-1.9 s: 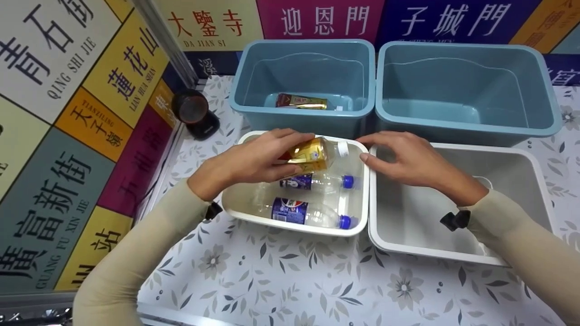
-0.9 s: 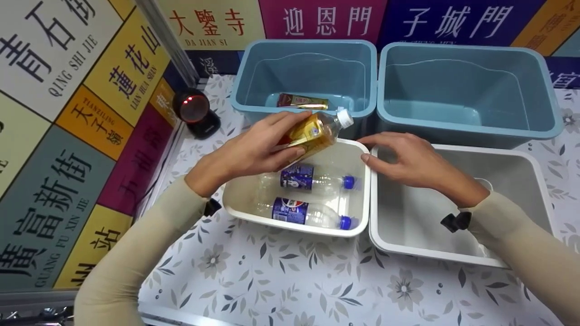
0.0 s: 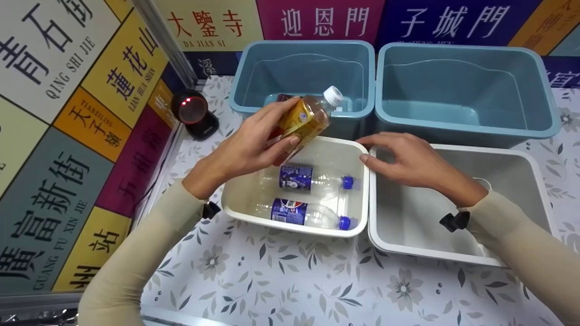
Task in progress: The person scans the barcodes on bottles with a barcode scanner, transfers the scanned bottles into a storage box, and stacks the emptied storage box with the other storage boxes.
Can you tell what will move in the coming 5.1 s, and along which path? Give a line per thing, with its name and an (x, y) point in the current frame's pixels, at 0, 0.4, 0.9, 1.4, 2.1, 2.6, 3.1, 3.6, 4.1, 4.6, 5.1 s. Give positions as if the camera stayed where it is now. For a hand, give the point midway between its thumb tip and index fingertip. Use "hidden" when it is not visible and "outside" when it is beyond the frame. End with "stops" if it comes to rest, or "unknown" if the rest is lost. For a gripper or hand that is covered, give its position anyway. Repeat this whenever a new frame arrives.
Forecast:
iced tea bottle with yellow-red label and white cap: (300, 123) (296, 118) (288, 111) (278, 107) (258, 101) (246, 96) (235, 96) (221, 98) (212, 101) (205, 104) (201, 101)
left hand: (305, 116) (297, 109) (286, 102) (278, 101) (260, 94) (249, 92) (239, 92) (227, 93) (217, 97) (212, 100) (209, 98)

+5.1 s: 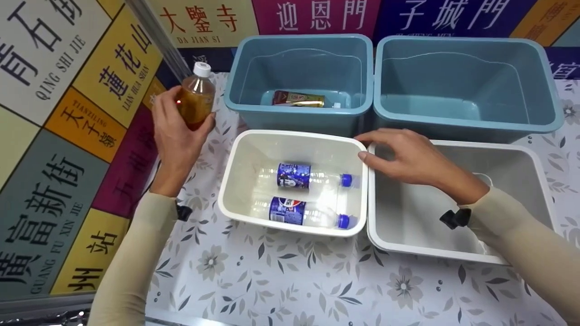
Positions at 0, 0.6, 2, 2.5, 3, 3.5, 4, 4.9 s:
iced tea bottle with yellow-red label and white cap: (196, 100) (195, 100) (197, 92) (200, 86) (217, 77) (242, 70) (263, 71) (283, 88)
left hand: (204, 96) (203, 96) (203, 87) (213, 78) (230, 71) (253, 66) (275, 68) (292, 84)

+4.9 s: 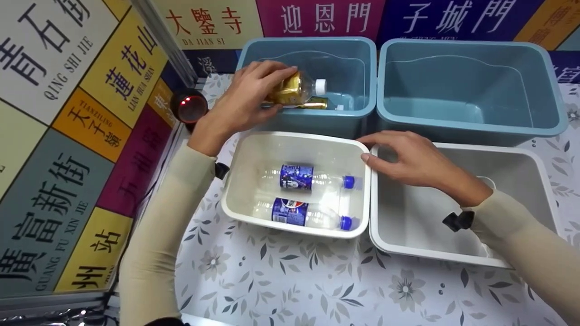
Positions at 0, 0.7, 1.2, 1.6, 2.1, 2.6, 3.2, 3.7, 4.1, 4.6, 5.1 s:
iced tea bottle with yellow-red label and white cap: (286, 90) (305, 96) stops
left hand: (295, 86) (295, 90) (295, 102) (297, 109) (306, 123) (316, 138) (322, 154) (323, 173) (325, 183) (331, 195) (334, 203)

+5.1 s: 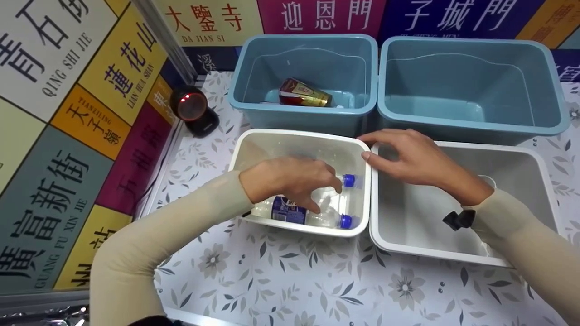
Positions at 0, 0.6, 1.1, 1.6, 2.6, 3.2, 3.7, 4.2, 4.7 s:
clear Pepsi bottle with blue label and cap: (296, 212) (296, 212) (298, 213) (297, 212) (299, 204) (299, 196) (297, 190) (292, 179) (289, 172)
left hand: (335, 201) (335, 209) (333, 216) (332, 217) (337, 209) (342, 197) (341, 187) (337, 173) (334, 165)

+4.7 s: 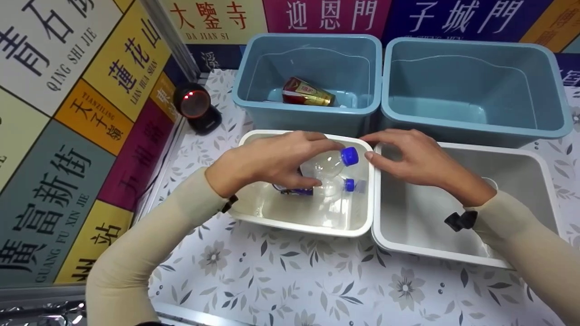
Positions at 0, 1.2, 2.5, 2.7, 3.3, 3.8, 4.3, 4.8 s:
clear Pepsi bottle with blue label and cap: (293, 170) (286, 156) (275, 140) (269, 136) (255, 125) (238, 116) (224, 110) (216, 105)
left hand: (337, 164) (337, 147) (328, 131) (323, 126) (306, 109) (284, 93) (265, 88) (251, 81)

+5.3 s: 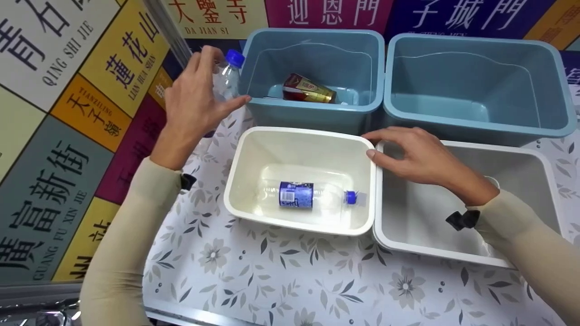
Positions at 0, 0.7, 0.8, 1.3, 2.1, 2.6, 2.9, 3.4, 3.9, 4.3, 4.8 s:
clear Pepsi bottle with blue label and cap: (212, 99) (207, 96) (206, 96) (201, 92) (202, 91) (196, 89) (196, 89) (190, 87) (188, 80) (194, 75) (221, 62)
left hand: (243, 74) (232, 69) (231, 68) (221, 62) (220, 65) (213, 65) (211, 65) (209, 59) (220, 50) (238, 47) (272, 42)

